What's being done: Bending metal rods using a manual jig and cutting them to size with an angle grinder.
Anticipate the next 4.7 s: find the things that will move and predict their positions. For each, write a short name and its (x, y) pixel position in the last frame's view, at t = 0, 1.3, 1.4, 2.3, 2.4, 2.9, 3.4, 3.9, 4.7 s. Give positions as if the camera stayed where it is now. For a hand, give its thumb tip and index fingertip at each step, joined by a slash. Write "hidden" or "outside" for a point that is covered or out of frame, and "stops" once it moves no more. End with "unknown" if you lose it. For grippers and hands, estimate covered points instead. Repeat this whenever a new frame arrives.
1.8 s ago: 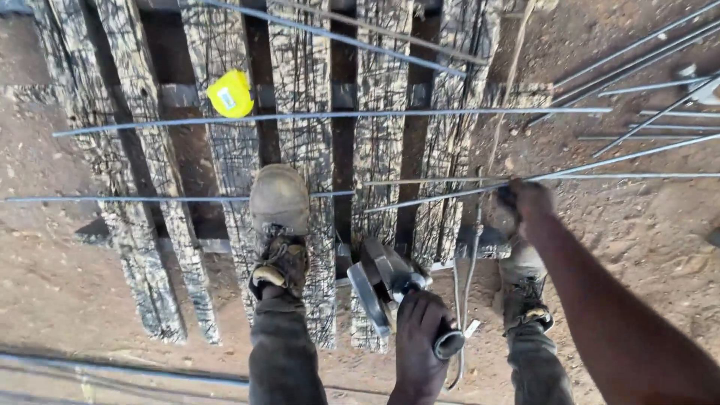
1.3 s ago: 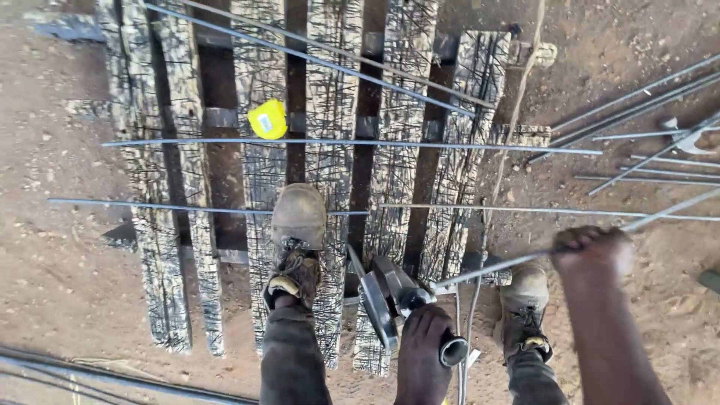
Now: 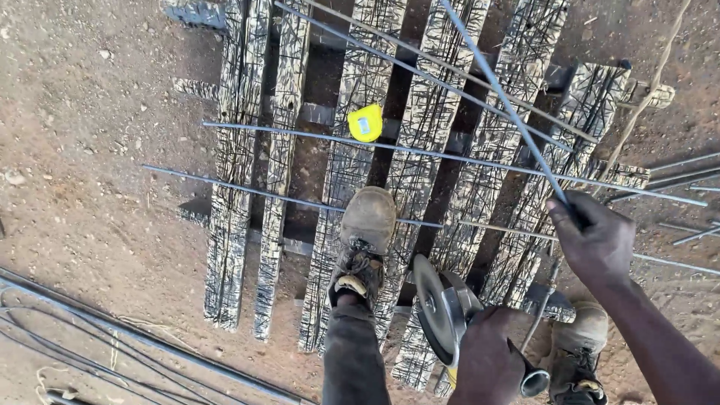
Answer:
yellow angle grinder: (464, 332) (460, 307) (459, 307) (451, 307) (450, 306) (447, 306) (473, 320) (485, 327) (454, 310)
long steel rod: (504, 101) (428, 51) (429, 52) (422, 55) (427, 58) (430, 46) stops
long steel rod: (636, 255) (636, 255) (636, 255) (636, 255) (636, 255) (636, 255) (631, 260) (623, 265) (475, 145)
left hand: (496, 350)/(527, 317) (506, 311)/(519, 293) (506, 310)/(519, 293) (499, 310)/(514, 293) (498, 309)/(514, 294) (498, 303)/(510, 294) (483, 296)/(498, 293) (487, 293)/(504, 293) (496, 289)/(509, 287)
right hand: (556, 205)/(560, 198) (486, 103)/(494, 97) (486, 103)/(493, 96) (489, 107)/(495, 99) (491, 108)/(499, 102) (499, 138)/(503, 132) (598, 280)/(605, 242) (579, 244)/(579, 246) (492, 153)/(493, 151)

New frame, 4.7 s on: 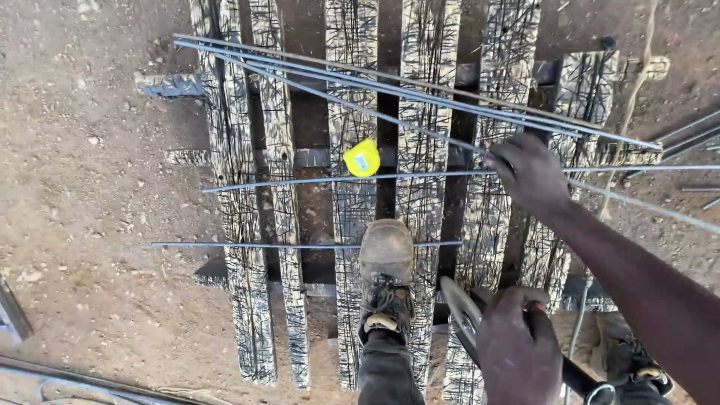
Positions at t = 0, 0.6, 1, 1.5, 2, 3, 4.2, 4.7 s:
yellow angle grinder: (495, 337) (491, 325) (494, 327) (490, 326) (485, 323) (509, 331) (499, 328) (502, 330)
long steel rod: (472, 149) (434, 109) (419, 104) (424, 90) (435, 85) (398, 76) (415, 80) (415, 80)
short steel rod: (414, 98) (414, 98) (414, 98) (414, 98) (414, 98) (414, 98) (414, 99) (413, 118)
left hand: (533, 308)/(546, 303) (525, 306)/(536, 297) (531, 312)/(538, 307) (532, 312)/(543, 298) (532, 307)/(546, 295) (532, 309)/(550, 307) (541, 314)/(557, 307) (543, 314)/(560, 309)
right hand: (494, 160)/(494, 157) (441, 118)/(445, 106) (434, 116)/(437, 104) (435, 94)/(431, 89) (455, 96)/(449, 87) (489, 108)/(485, 92) (520, 140)/(514, 121) (504, 163)/(491, 156)

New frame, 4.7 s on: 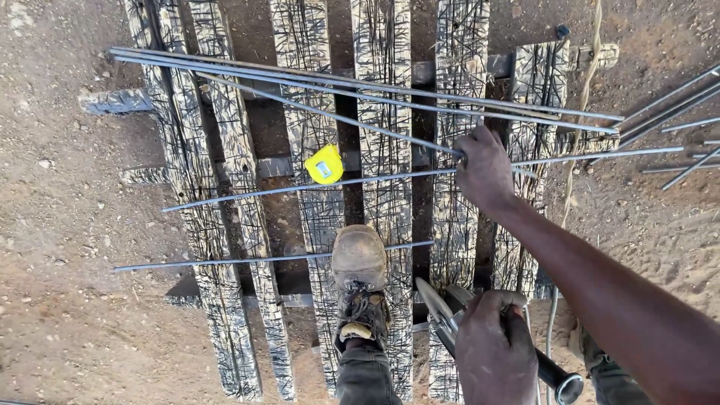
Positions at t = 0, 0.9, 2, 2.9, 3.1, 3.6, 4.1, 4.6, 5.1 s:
short steel rod: (366, 126) (439, 21) hidden (503, 15) stops
long slightly bowed steel rod: (424, 173) (424, 173) (410, 174) (403, 104) (389, 106) (386, 104) (363, 94) (361, 95) (367, 95)
left hand: (509, 314)/(525, 308) (501, 309)/(514, 299) (528, 312)/(540, 306) (522, 315)/(538, 307) (525, 313)/(539, 307) (527, 316)/(543, 308) (520, 320)/(539, 308) stops
right hand: (468, 161)/(455, 155) (482, 50)/(473, 49) (485, 172)/(484, 160) (477, 122)/(471, 117) (472, 123)/(465, 116) (473, 127)/(476, 122) (478, 120)/(477, 111) stops

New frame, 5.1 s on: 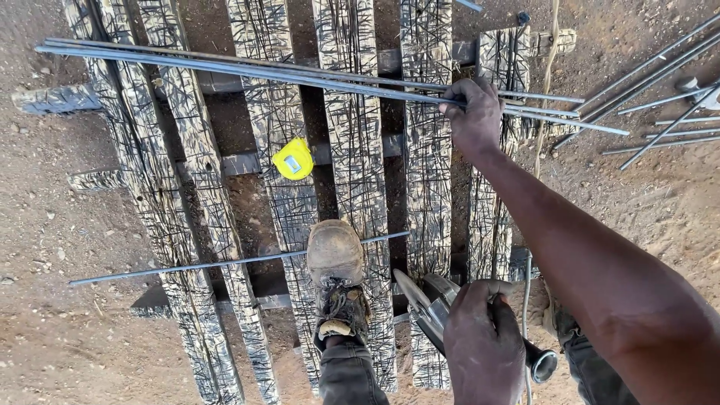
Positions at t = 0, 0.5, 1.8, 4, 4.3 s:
yellow angle grinder: (450, 323) (473, 332) stops
yellow tape measure: (292, 160) (292, 160) (292, 160) (606, 201) (589, 199)
long slightly bowed steel rod: (333, 84) (342, 167) hidden (312, 177) (312, 177)
left hand: (496, 302)/(513, 291) (441, 272)/(443, 249) unknown
right hand: (446, 108)/(446, 99) (474, 161)/(471, 159) (634, 272)/(623, 251) (584, 193)/(576, 196) (577, 194)/(573, 193)

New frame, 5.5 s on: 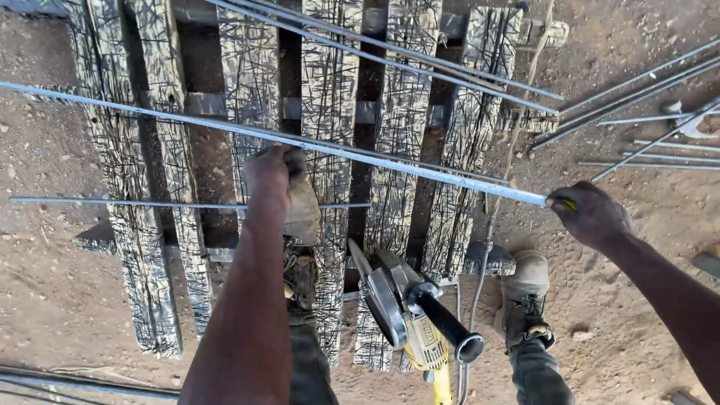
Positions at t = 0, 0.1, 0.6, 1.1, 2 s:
yellow tape measure: (561, 204) (562, 200) (554, 194) (549, 195) (549, 200)
left hand: (287, 148)/(296, 150) (288, 147)/(296, 148) (305, 154)/(311, 147) (337, 171)/(344, 169) (442, 339)/(454, 307)
right hand: (551, 202)/(549, 199) (550, 198)/(547, 197) (542, 192)/(538, 190) (539, 194)/(535, 191) (538, 200)/(535, 194)

